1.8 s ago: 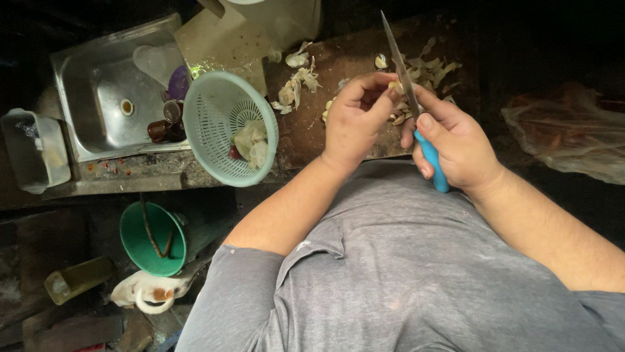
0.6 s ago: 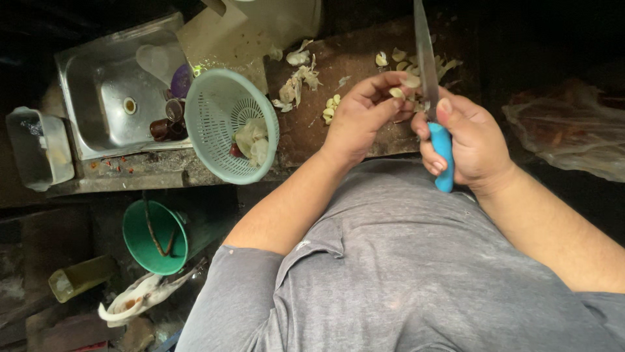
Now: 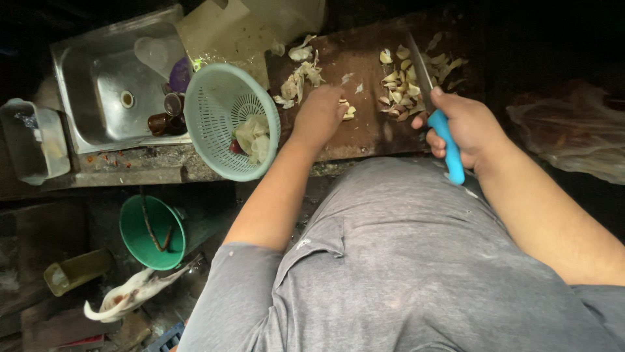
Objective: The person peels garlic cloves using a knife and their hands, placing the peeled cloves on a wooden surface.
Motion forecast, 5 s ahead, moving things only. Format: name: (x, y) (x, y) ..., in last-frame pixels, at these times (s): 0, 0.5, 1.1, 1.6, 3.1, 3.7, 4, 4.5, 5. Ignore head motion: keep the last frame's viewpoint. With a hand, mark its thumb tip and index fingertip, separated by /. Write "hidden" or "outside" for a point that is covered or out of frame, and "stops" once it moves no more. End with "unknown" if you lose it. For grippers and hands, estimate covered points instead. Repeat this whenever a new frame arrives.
knife with blue handle: (429, 98) (439, 99) (437, 102) (433, 97) (419, 91) (419, 91) (412, 96) stops
garlic clove: hidden hidden hidden hidden (402, 78) (397, 91) (404, 95) (405, 88) (402, 88)
left hand: (346, 107)/(345, 94) (369, 85)/(369, 80) (391, 113)/(405, 100) (389, 126)/(390, 122) (389, 80)/(398, 68) (392, 88)/(402, 67) (399, 87)/(405, 74) (398, 100)/(399, 87) (395, 108)/(398, 98)
right hand: (438, 91)/(423, 105) (447, 81)/(429, 98) (439, 88)/(429, 111) (436, 89)/(425, 112) (424, 105)/(411, 83) (424, 106)/(426, 71) (414, 113)/(417, 75) (416, 113)/(408, 82) (418, 117)/(407, 87)

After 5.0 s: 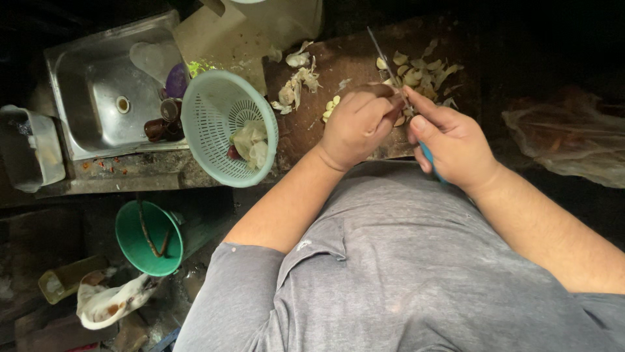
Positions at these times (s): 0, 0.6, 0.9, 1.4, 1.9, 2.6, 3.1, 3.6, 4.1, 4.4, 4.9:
knife with blue handle: (406, 102) (410, 98) (414, 99) (414, 99) (409, 106) (421, 96) (417, 94) (409, 98) (399, 108) (400, 107) (393, 105)
garlic clove: (399, 95) (403, 97) (406, 97) (405, 93) (402, 95) (406, 96) (380, 77) (389, 87) (389, 95) (391, 93) (388, 89)
left hand: (392, 115)/(396, 104) (399, 110)/(399, 105) (401, 112)/(401, 105) (396, 103)/(397, 95) (399, 110)/(399, 100) (400, 101)/(400, 89) (378, 82)/(393, 77) (379, 90)/(393, 79) (384, 92)/(393, 89) (385, 96)/(394, 89) (383, 90)/(388, 83)
right hand: (416, 123)/(404, 94) (424, 117)/(403, 96) (428, 119)/(406, 95) (423, 121)/(409, 90) (419, 132)/(403, 96) (439, 111)/(408, 95) (430, 114)/(408, 90) (415, 121)/(406, 82) (404, 134)/(396, 87) stops

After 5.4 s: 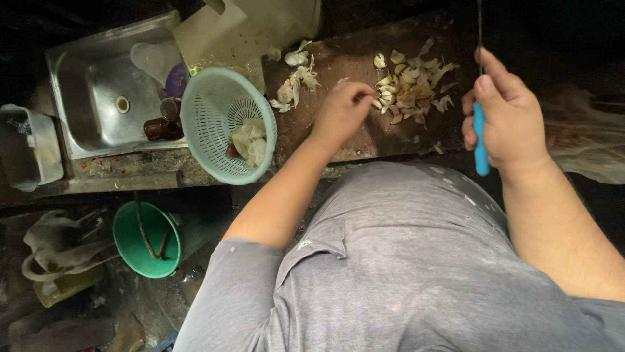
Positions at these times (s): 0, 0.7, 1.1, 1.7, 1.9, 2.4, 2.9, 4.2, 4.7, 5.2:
knife with blue handle: (480, 78) (452, 92) (444, 94) (440, 94) (441, 95) (415, 101) (417, 97) (420, 101) (409, 104) (412, 106)
garlic clove: hidden hidden hidden hidden (380, 93) (399, 80) (404, 81) (406, 88) stops
left hand: (372, 94)/(371, 87) (400, 93)/(397, 92) (390, 90)/(397, 88) (387, 97)/(398, 88) (373, 86)/(387, 84) (395, 84)/(394, 55) (399, 92)/(402, 69) (404, 94)/(408, 87) (398, 95)/(402, 85) (400, 90)/(405, 84)
right hand: (481, 79)/(476, 52) (451, 99)/(445, 74) (442, 99)/(435, 74) (440, 102)/(433, 78) (441, 102)/(434, 78) (419, 119)/(411, 85) (428, 113)/(413, 86) (429, 123)/(415, 81) (419, 132)/(410, 88) (422, 129)/(413, 84)

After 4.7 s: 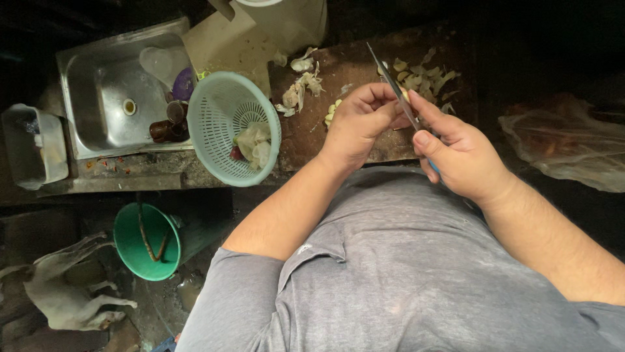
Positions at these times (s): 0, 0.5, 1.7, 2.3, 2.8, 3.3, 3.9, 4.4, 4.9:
knife with blue handle: (408, 111) (410, 114) (418, 108) (429, 99) (421, 105) (404, 118) (403, 119) (418, 110) (428, 102)
garlic clove: (404, 95) (406, 97) (402, 97) (403, 108) (394, 97) (396, 94) (397, 94) (402, 100) (376, 93)
left hand: (397, 103)/(401, 94) (400, 99)/(405, 93) (404, 102)/(410, 89) (399, 111)/(411, 98) (387, 98)/(396, 88) (384, 91)/(390, 88) (385, 94)/(394, 92) (390, 99)/(403, 87) (378, 106)/(374, 79)
right hand: (417, 139)/(409, 97) (420, 137)/(412, 93) (430, 127)/(415, 98) (436, 120)/(423, 87) (424, 125)/(428, 84) (404, 143)/(410, 92) (405, 142)/(405, 95) (431, 128)/(413, 98) (432, 120)/(425, 87)

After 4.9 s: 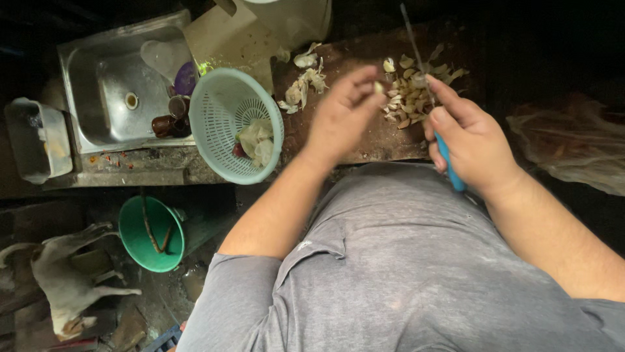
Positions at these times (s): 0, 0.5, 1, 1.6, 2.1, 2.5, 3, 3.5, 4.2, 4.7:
knife with blue handle: (431, 98) (433, 105) (443, 108) (452, 107) (458, 97) (421, 101) (414, 104) (416, 106) (427, 102) (433, 98)
garlic clove: (378, 88) (336, 108) hidden hidden hidden hidden hidden hidden hidden hidden
garlic clove: hidden hidden hidden hidden (391, 88) (404, 90) (406, 95) (408, 99) (408, 99) (389, 85)
left hand: (380, 101)/(376, 74) (333, 112)/(335, 97) (372, 88)/(378, 77) (389, 95)/(390, 91) (396, 94)/(387, 89) (398, 99)/(395, 90) (398, 112)/(400, 101) (401, 116)/(402, 106) (408, 109)/(402, 95) (379, 86)/(392, 77)
right hand: (435, 116)/(427, 82) (431, 110)/(429, 85) (443, 108)/(439, 83) (452, 97)/(436, 108) (461, 92)/(442, 109) (428, 114)/(420, 85) (419, 119)/(410, 90) (425, 126)/(414, 99) (444, 110)/(412, 100) (445, 107)/(421, 86)

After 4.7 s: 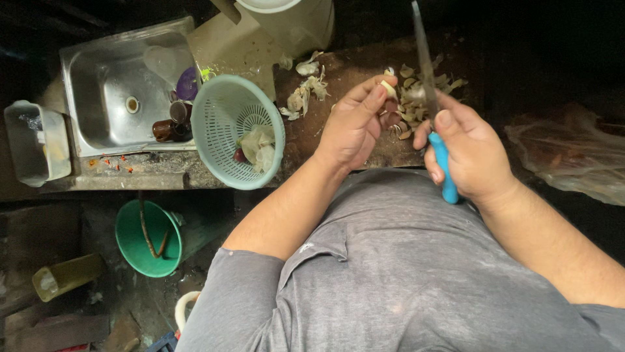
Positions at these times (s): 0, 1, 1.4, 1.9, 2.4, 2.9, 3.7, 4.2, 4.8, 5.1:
knife with blue handle: (432, 103) (409, 111) (415, 107) (425, 102) (416, 109) (428, 107) (481, 112) (485, 108) (506, 104) (530, 90)
garlic clove: (389, 89) (402, 92) (401, 95) (399, 96) (401, 97) (400, 97) hidden hidden hidden hidden
left hand: (378, 90)/(391, 81) (395, 94)/(404, 80) (391, 98)/(402, 80) (395, 101)/(401, 78) (395, 104)/(398, 89) (393, 100)/(398, 81) (372, 103)/(374, 94) (407, 88)/(409, 81) (393, 92)/(394, 93) (403, 76)/(405, 68)
right hand: (444, 112)/(420, 91) (417, 135)/(407, 95) (425, 126)/(411, 97) (433, 119)/(420, 91) (430, 126)/(414, 97) (446, 110)/(408, 97) (472, 99)/(473, 118) (488, 96)/(476, 106) (511, 95)/(493, 94) (533, 81)/(521, 78)

